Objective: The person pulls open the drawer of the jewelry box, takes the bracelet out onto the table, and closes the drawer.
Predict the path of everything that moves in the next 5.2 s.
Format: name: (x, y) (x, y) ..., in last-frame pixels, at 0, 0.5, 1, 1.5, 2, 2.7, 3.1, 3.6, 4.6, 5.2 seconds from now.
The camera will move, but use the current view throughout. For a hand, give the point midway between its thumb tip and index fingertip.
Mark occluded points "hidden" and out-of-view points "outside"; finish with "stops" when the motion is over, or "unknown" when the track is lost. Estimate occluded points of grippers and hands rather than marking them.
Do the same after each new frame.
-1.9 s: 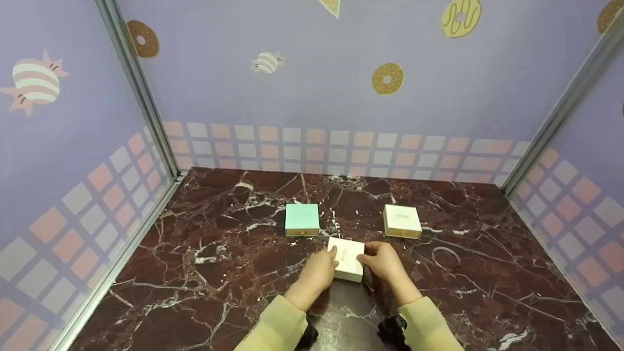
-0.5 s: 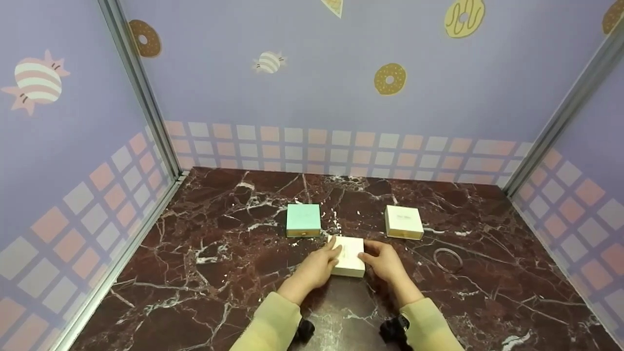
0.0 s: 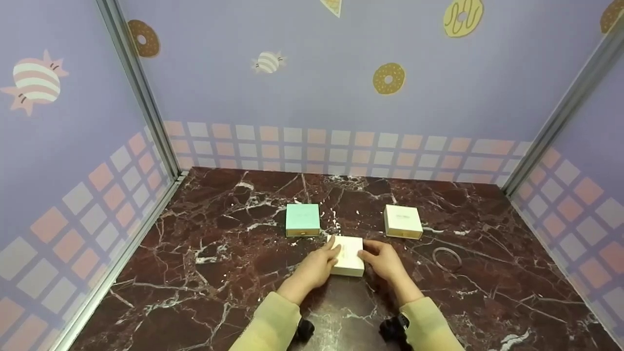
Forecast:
right hand: (358, 242) (364, 245) (360, 251) (361, 252) (364, 253) (374, 255) (379, 256) (385, 256) (389, 257) (391, 257)

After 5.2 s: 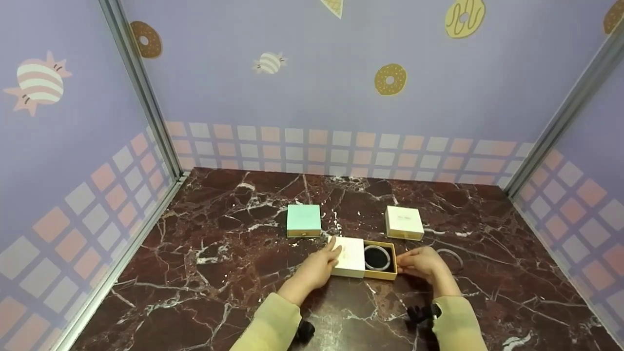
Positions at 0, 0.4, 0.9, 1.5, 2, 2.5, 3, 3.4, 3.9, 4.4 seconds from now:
right hand: (392, 258) (393, 258) (400, 245) (378, 251) (375, 262) stops

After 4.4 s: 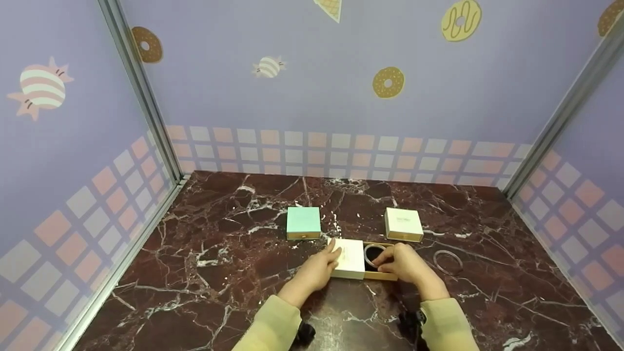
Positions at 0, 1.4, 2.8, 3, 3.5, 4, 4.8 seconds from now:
pale translucent bracelet: (375, 256) (417, 239) (474, 259) (475, 260) (474, 260) (474, 260) hidden
right hand: (373, 263) (411, 247) (467, 263) (466, 264) (466, 265) (467, 266) (441, 248)

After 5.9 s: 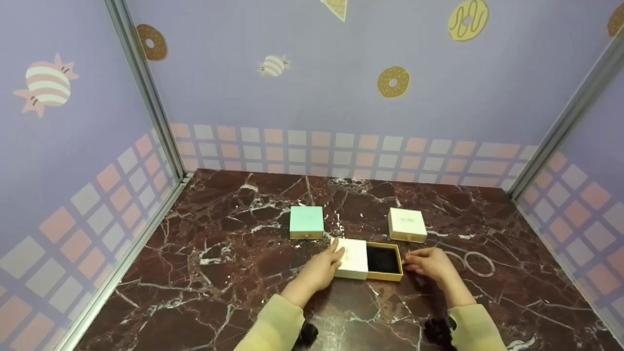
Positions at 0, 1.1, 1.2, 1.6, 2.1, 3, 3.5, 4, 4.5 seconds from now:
left hand: (340, 251) (339, 251) (339, 251) (340, 251) (339, 251) (340, 251) (340, 251) (340, 250) (325, 245)
right hand: (401, 254) (394, 258) (393, 259) (390, 258) (381, 259) (366, 262) (365, 262) (366, 260) (370, 243)

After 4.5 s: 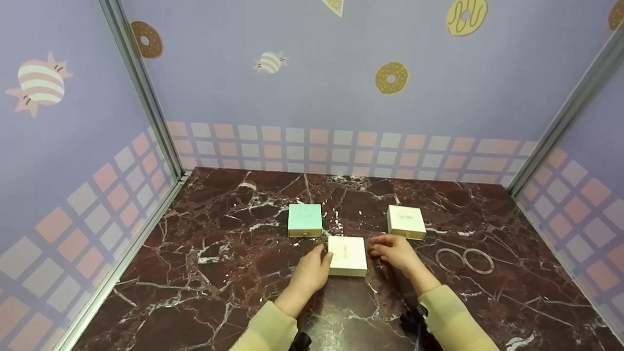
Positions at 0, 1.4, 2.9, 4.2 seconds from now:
cream jewelry box with drawer: (347, 255) (348, 254) (351, 236) (344, 221)
left hand: (324, 243) (329, 255) (333, 229) (327, 214)
right hand: (368, 241) (362, 245) (365, 232) (357, 217)

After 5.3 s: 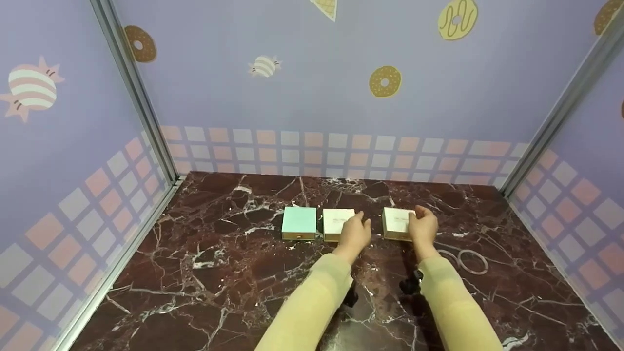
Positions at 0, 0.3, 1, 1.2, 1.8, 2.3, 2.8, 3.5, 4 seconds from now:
cream jewelry box with drawer: (399, 223) (400, 224) (389, 233) (389, 235) (387, 241) (379, 250) (368, 260) (356, 272) (355, 275)
left hand: (361, 211) (370, 215) (373, 223) (373, 224) (370, 230) (363, 238) (351, 249) (337, 260) (336, 258)
right hand: (411, 207) (413, 216) (400, 225) (399, 227) (397, 234) (389, 242) (377, 252) (366, 265) (366, 267)

